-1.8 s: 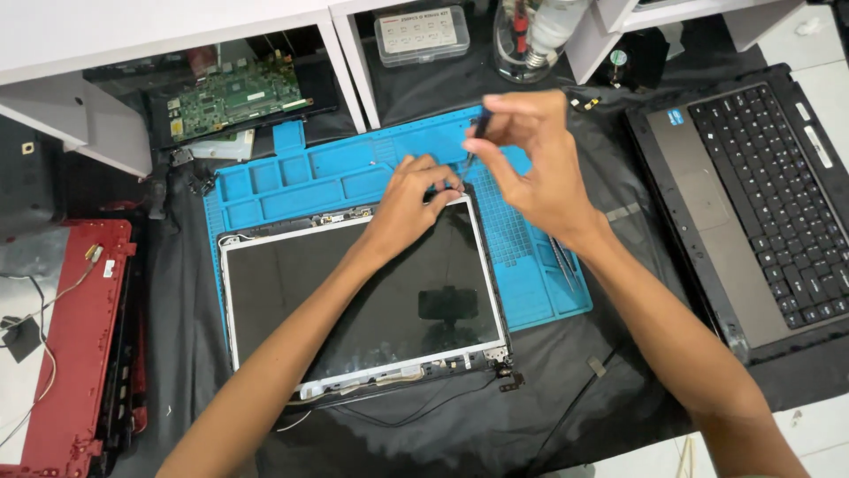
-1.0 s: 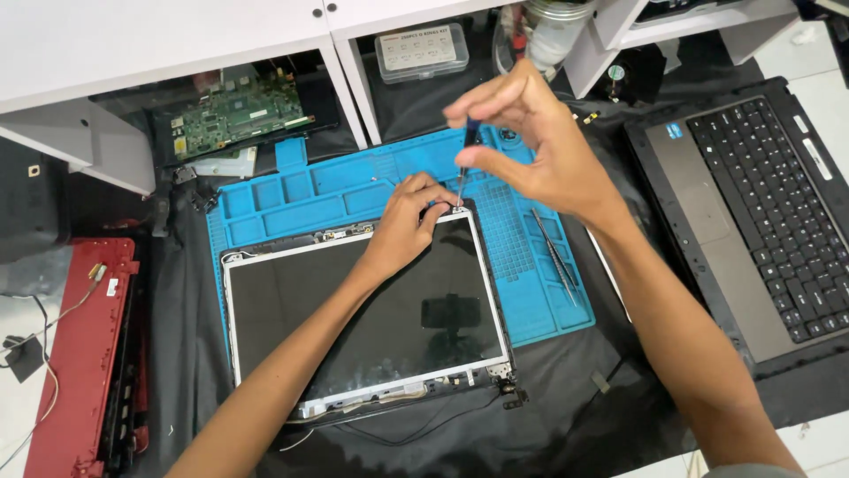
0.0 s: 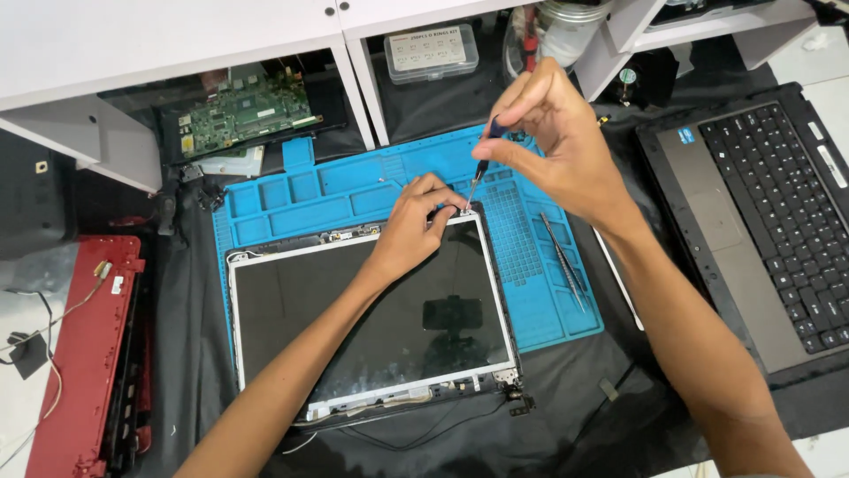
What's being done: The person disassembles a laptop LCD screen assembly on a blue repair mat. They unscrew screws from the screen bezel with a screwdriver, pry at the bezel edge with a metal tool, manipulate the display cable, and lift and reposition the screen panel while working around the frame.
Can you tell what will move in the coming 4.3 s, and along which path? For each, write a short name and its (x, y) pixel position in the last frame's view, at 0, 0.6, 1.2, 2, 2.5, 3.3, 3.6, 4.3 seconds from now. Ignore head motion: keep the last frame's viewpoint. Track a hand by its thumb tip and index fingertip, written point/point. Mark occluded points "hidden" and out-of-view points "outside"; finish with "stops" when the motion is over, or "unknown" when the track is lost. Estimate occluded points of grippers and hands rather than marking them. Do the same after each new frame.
dark blue-handled screwdriver: (484, 159) (479, 166) (486, 163) (590, 100) (609, 94) (551, 271) (550, 274) (542, 259)
laptop LCD screen assembly: (371, 315) (371, 315) (371, 315) (371, 315) (371, 315) (371, 315) (382, 308) (360, 279)
metal hinge with long thin bracket: (501, 299) (501, 299) (501, 299) (501, 299) (501, 299) (501, 299) (509, 289) (501, 249)
left hand: (453, 211)/(462, 206) (452, 211)/(463, 206) (465, 217)/(467, 208) (483, 196)/(477, 189) (511, 138)/(529, 126) (259, 338)/(244, 319) (270, 347)/(248, 319) (224, 326)/(219, 305)
right hand: (485, 150)/(514, 117) (475, 156)/(499, 123) (488, 154)/(513, 126) (601, 85)/(601, 46) (618, 80)/(618, 48) (526, 285)/(518, 268) (529, 289)/(516, 273) (506, 262)/(499, 246)

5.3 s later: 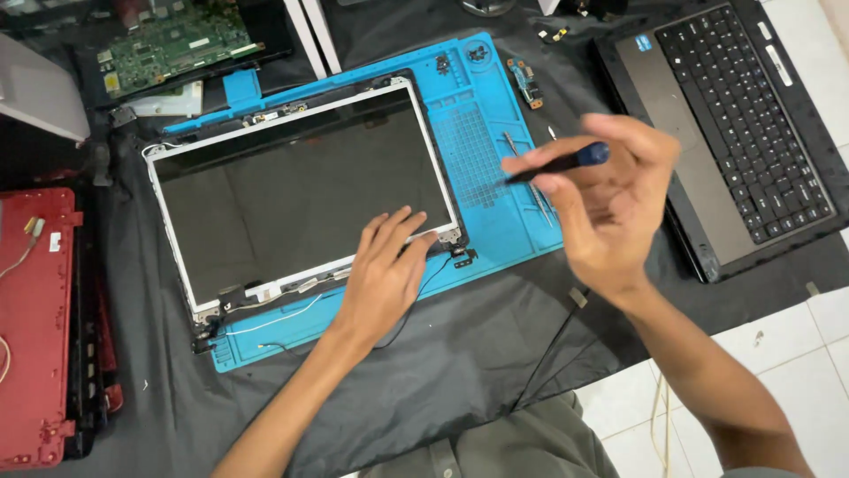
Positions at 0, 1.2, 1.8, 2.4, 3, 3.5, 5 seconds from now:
dark blue-handled screwdriver: (541, 170) (462, 220) (463, 226) (458, 228) (459, 233) (573, 108) (612, 86)
left hand: (420, 255)/(429, 234) (407, 249)/(421, 226) (436, 247)/(438, 232) (435, 249)/(433, 240) (436, 247)/(440, 236) (445, 236)/(442, 233) (469, 47)/(485, 30)
right hand: (544, 173)/(594, 128) (471, 234)/(485, 219) (468, 242)/(501, 208) (473, 238)/(512, 197) (464, 242)/(480, 224) (564, 97)/(571, 70) (599, 88)/(610, 63)

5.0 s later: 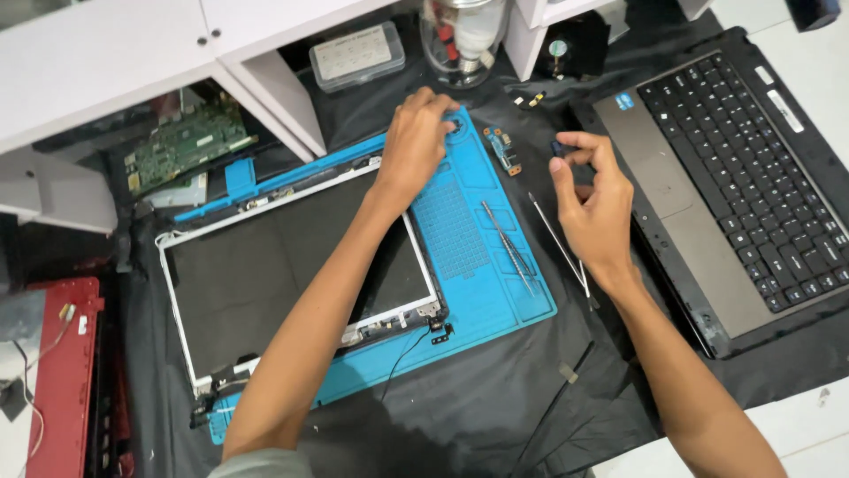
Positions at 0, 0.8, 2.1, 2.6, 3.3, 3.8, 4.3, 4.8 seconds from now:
dark blue-handled screwdriver: (562, 162) (528, 186) (538, 206) stops
metal hinge with long thin bracket: (419, 243) (419, 243) (411, 241) (409, 233) (507, 161) (501, 158) (491, 150) (453, 188)
left hand: (439, 122)/(452, 107) (395, 248)/(399, 223) (396, 317)/(387, 284) (394, 319)/(393, 283) (399, 317)/(397, 281) (398, 316)/(397, 281) (398, 314)/(394, 280) (385, 297)/(394, 281)
right hand: (557, 160)/(565, 136) (526, 197)/(526, 168) (448, 335)/(446, 343) (443, 341)/(447, 349) (574, 253)/(555, 241) (567, 244)/(558, 233) (577, 250)/(547, 216) (534, 270)/(542, 277)

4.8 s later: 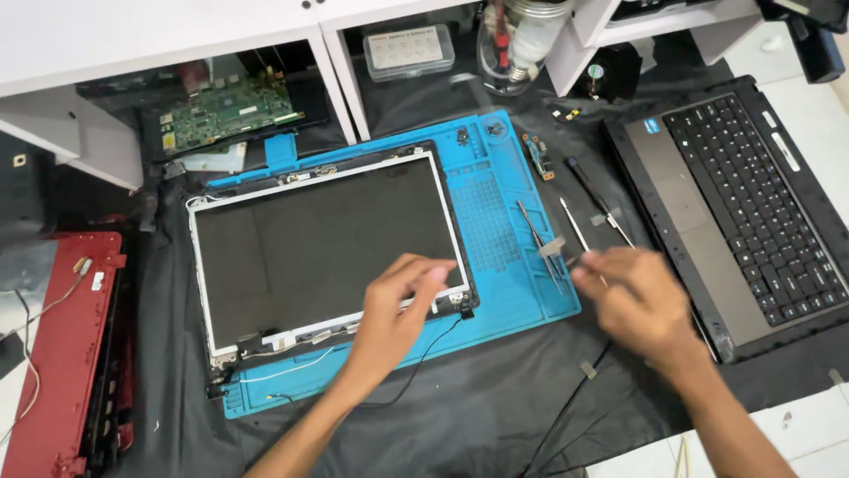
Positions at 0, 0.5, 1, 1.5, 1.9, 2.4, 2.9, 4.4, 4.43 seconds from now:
metal hinge with long thin bracket: (515, 183) (382, 225) (385, 230) (390, 226) (412, 203) (302, 228) (296, 229) (529, 209) (534, 205)
left hand: (442, 278)/(449, 265) (453, 278)/(462, 269) (450, 283)/(459, 282) (449, 285)/(455, 281) (463, 292)/(435, 265) (391, 250)/(394, 232) (403, 279)/(406, 279) (524, 294)/(529, 282) (527, 294)/(531, 282)
right hand: (589, 266)/(599, 272) (483, 322)/(465, 303) (492, 320)/(462, 301) (491, 325)/(461, 307) (521, 278)/(520, 269) (451, 231)/(445, 213) (443, 276)/(444, 262) (544, 343)/(537, 331) (549, 338)/(542, 326)

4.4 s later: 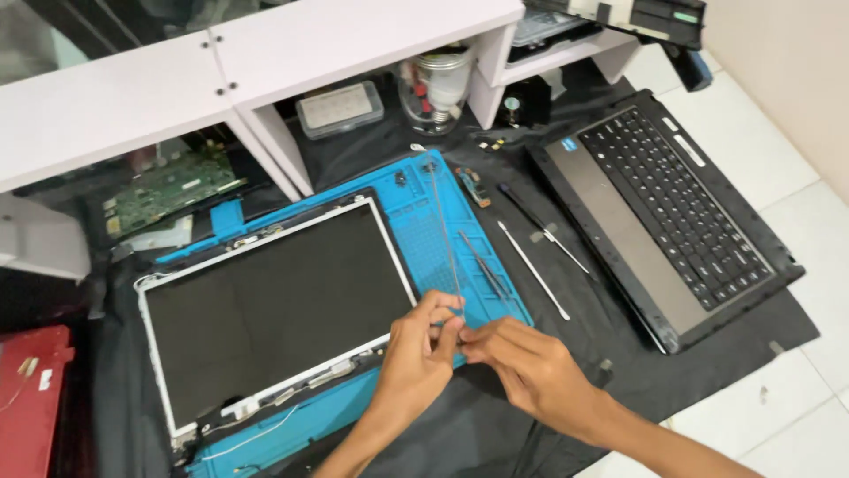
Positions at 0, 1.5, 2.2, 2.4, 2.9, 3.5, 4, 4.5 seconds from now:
dark blue-handled screwdriver: (536, 222) (536, 222) (536, 222) (536, 222) (536, 222) (536, 222) (499, 190) (417, 243)
laptop LCD screen assembly: (279, 315) (279, 315) (279, 315) (279, 315) (269, 314) (310, 308) (290, 307) (290, 307)
left hand: (460, 321)/(463, 308) (475, 302)/(479, 280) (362, 324)/(365, 299) (187, 343)/(187, 328) (137, 372)/(110, 351) (179, 360)/(176, 337) (127, 379)/(136, 358) (180, 406)/(194, 404)
right hand: (483, 362)/(473, 353) (523, 125)/(523, 117) (533, 134)/(513, 122) (452, 213)/(445, 199) (395, 295)/(390, 265) (458, 274)/(448, 258) (520, 212)/(514, 200) unknown

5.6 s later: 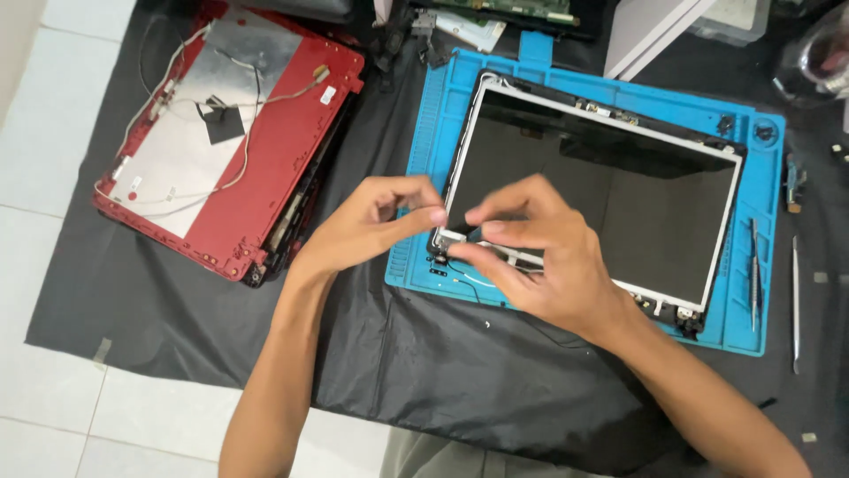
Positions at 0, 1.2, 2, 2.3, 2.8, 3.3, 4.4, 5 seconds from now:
dark blue-handled screwdriver: (474, 235) (472, 223) (480, 216) (472, 219) (464, 224) (461, 225) (468, 210) (526, 190)
left hand: (445, 231)/(454, 235) (466, 251)/(472, 223) (472, 246)/(473, 221) (474, 261)/(475, 223) (468, 246)/(455, 228) (472, 246)/(458, 221) (446, 251)/(453, 233) (453, 245)/(447, 234)
right hand: (469, 252)/(483, 230) (475, 234)/(489, 211) (479, 238)/(492, 206) (472, 238)/(481, 211) (464, 246)/(473, 204) (455, 255)/(474, 207) (479, 222)/(490, 185) (533, 197)/(576, 146)

